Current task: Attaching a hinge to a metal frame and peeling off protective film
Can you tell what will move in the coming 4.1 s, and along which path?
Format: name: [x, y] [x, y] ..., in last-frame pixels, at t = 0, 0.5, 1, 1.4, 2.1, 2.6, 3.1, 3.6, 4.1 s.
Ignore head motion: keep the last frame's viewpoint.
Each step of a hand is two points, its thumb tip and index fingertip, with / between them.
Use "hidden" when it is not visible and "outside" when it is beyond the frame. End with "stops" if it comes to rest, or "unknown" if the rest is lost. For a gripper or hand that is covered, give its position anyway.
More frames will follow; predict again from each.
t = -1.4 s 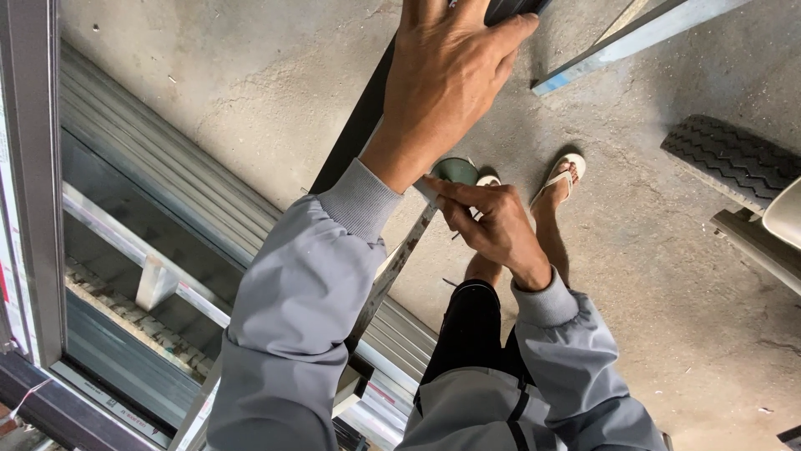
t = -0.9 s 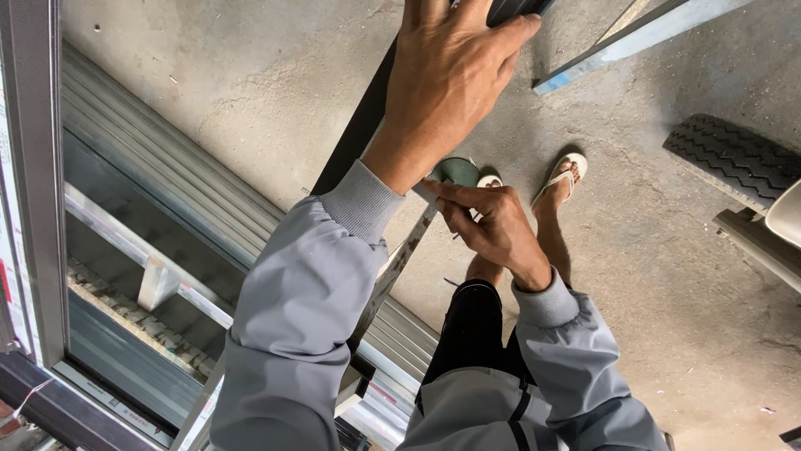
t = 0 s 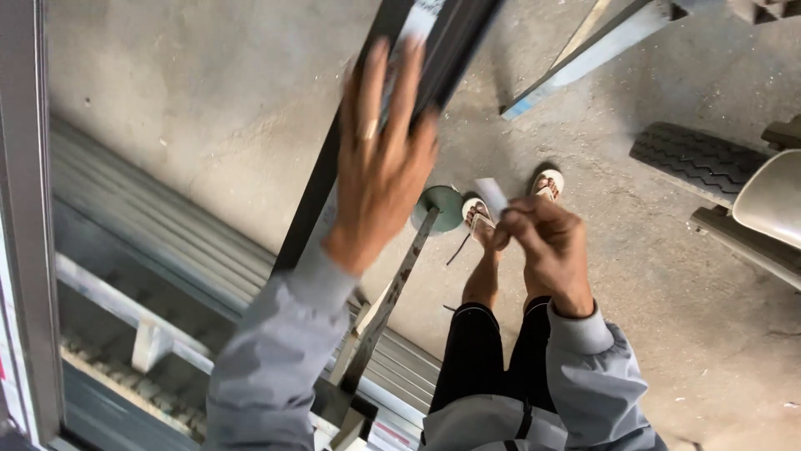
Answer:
small metal utility blade: [493, 198] [474, 162] [446, 136] [462, 119] [467, 107] [471, 102] [473, 102] [488, 114] hidden
left hand: [422, 108]/[424, 113] [400, 129]/[392, 126] [400, 124]/[392, 121] [400, 133]/[391, 136] [392, 142]/[392, 150] stops
right hand: [507, 218]/[501, 214] [498, 184]/[491, 166] [455, 149]/[456, 151] [475, 130]/[473, 152] [486, 119]/[481, 140] [492, 113]/[486, 136] [497, 110]/[489, 134] [514, 132]/[504, 136] [510, 120]/[503, 100]

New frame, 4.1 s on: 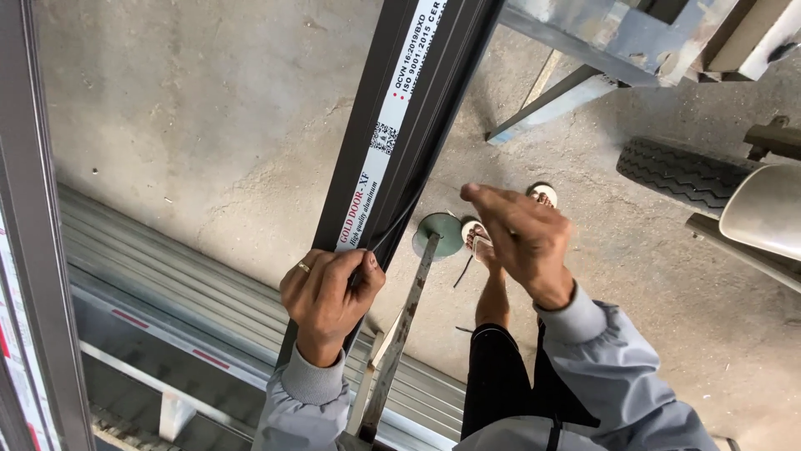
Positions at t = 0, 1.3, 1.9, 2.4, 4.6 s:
small metal utility blade: hidden [438, 187] [532, 213] [734, 292] hidden
left hand: [365, 253]/[365, 255] [380, 269]/[375, 270] [468, 313]/[456, 308] [509, 337]/[494, 315] [586, 140]/[557, 144]
right hand: [477, 207]/[466, 194] [467, 203]/[441, 193] [555, 238]/[556, 227] [751, 313]/[737, 308] outside

